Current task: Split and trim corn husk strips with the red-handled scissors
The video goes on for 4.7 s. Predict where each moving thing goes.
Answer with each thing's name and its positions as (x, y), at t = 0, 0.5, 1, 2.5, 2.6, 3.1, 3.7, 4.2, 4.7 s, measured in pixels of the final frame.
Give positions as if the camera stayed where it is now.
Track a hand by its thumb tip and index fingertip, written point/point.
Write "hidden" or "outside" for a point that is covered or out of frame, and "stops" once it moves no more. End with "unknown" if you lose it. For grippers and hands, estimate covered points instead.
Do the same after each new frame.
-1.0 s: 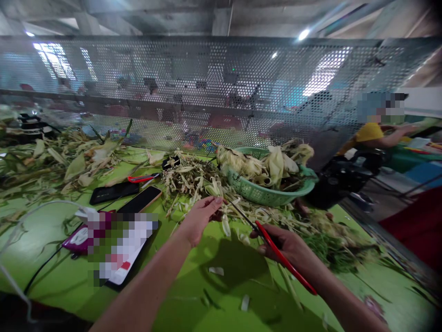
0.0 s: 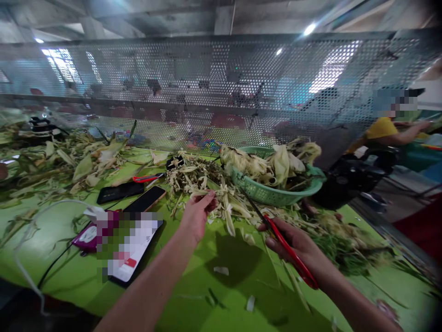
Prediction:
large scissors with red and yellow handles: (274, 228) (261, 240) stops
left hand: (216, 192)/(212, 192) (217, 192)/(214, 194) (220, 195)/(217, 196) (216, 193)/(213, 195) (216, 193)/(214, 196) (220, 196)/(217, 201) (216, 192)/(213, 196) (219, 195)/(216, 200) (221, 196)/(218, 201)
right hand: (264, 239)/(261, 231) (254, 253)/(251, 242) (253, 250)/(252, 245) (253, 253)/(248, 245) (252, 252)/(249, 246) (250, 249)/(249, 247) (251, 253)/(252, 247) (251, 251)/(249, 247) (250, 248)/(249, 246)

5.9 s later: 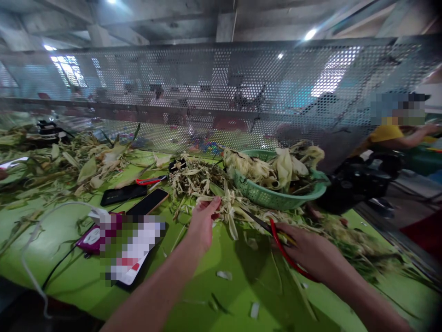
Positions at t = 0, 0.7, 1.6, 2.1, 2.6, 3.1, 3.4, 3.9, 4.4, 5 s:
large scissors with red and yellow handles: (276, 232) (281, 241) stops
pale split corn husk strip: (212, 198) (247, 222) (237, 213) (247, 212) (244, 208) (248, 207) (244, 208) (246, 206) (246, 208) (244, 212)
left hand: (220, 197)/(218, 201) (257, 226)/(254, 226) (239, 213)/(237, 213) (246, 218)/(243, 220) (240, 212)/(237, 214) (245, 216)/(241, 220) (235, 209)/(233, 211) (240, 212)/(237, 215) (243, 215)/(239, 215) (238, 210)/(235, 212)
right hand: (280, 240)/(273, 226) (255, 236)/(256, 243) (241, 216)/(241, 216) (250, 207)/(253, 209) (251, 207)/(253, 208) (260, 199)/(261, 198) (258, 208)/(264, 209) (262, 205)/(267, 205) (262, 205)/(267, 204) (257, 211)/(264, 211)

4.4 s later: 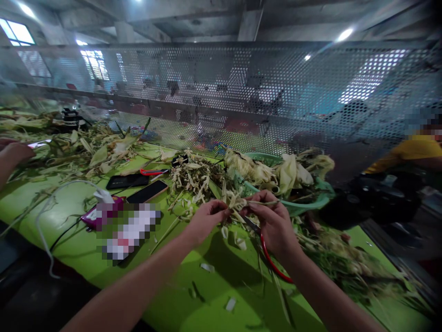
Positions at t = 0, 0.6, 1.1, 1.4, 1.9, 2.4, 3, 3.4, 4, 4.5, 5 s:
left hand: (232, 213)/(230, 212) (228, 207)/(226, 209) (230, 210)/(228, 215) (227, 206)/(224, 210) (232, 208)/(228, 211) (227, 206)/(224, 208) (237, 215)/(231, 219) (228, 207)/(226, 208) (230, 207)/(227, 210) (233, 220)/(236, 215) (232, 224)/(234, 219)
right hand: (251, 204)/(256, 204) (245, 210)/(252, 210) (238, 209)/(237, 204) (238, 207)/(237, 208) (239, 210)/(242, 208) (236, 213)/(239, 217) (241, 207)/(242, 207) (230, 214)/(235, 212) (233, 210)/(235, 214) (236, 209)/(237, 211) (238, 206)/(239, 208)

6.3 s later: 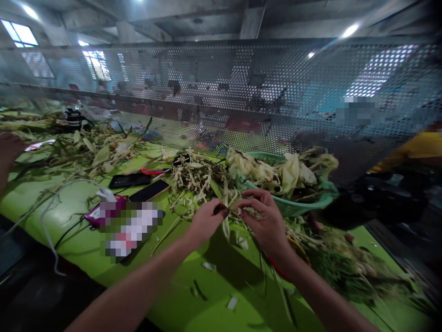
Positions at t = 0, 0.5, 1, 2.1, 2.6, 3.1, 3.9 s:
pale split corn husk strip: (233, 207) (225, 213) (235, 203) (227, 202) (235, 204) (237, 206) (238, 196)
left hand: (229, 211)/(225, 215) (223, 203)/(220, 206) (228, 208)/(225, 208) (225, 203)/(222, 205) (230, 207)/(230, 207) (232, 208)/(232, 208) (228, 207)/(224, 208)
right hand: (239, 209)/(237, 209) (236, 234)/(233, 235) (246, 202)/(247, 205) (233, 215)/(228, 214) (241, 204)/(238, 203) (245, 203)/(244, 204) (275, 186)/(275, 184)

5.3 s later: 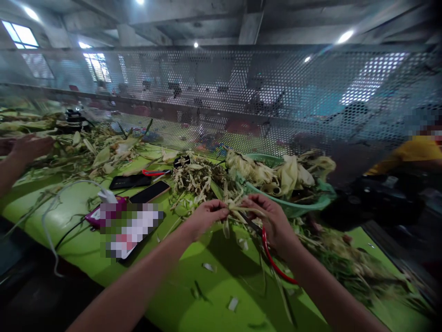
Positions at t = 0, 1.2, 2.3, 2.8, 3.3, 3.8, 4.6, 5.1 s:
pale split corn husk strip: (238, 208) (227, 207) (234, 206) (233, 207) (232, 206) (230, 208) (228, 210) (230, 212)
left hand: (232, 212)/(230, 212) (223, 203)/(220, 202) (230, 212)/(232, 212) (231, 206)/(229, 204) (230, 205)/(228, 203) (229, 205)/(224, 206) (228, 209)/(227, 208) (230, 209)/(226, 210)
right hand: (246, 200)/(246, 205) (233, 210)/(234, 210) (239, 209)/(240, 210) (235, 211)/(235, 210) (234, 210)/(234, 211) (233, 213)/(236, 212) (231, 214)/(231, 215) (234, 216)/(232, 216)

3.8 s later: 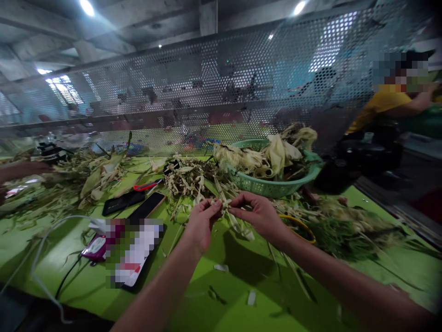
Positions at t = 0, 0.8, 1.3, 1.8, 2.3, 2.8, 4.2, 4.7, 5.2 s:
left hand: (223, 203)/(219, 204) (225, 206)/(224, 205) (226, 205)/(223, 208) (224, 204)/(222, 207) (219, 202)/(219, 211) (235, 227)/(235, 232) unknown
right hand: (230, 209)/(232, 207) (229, 210)/(229, 211) (232, 211)/(230, 211) (231, 212)/(231, 211) (235, 193)/(238, 194) (209, 167)/(208, 151) unknown

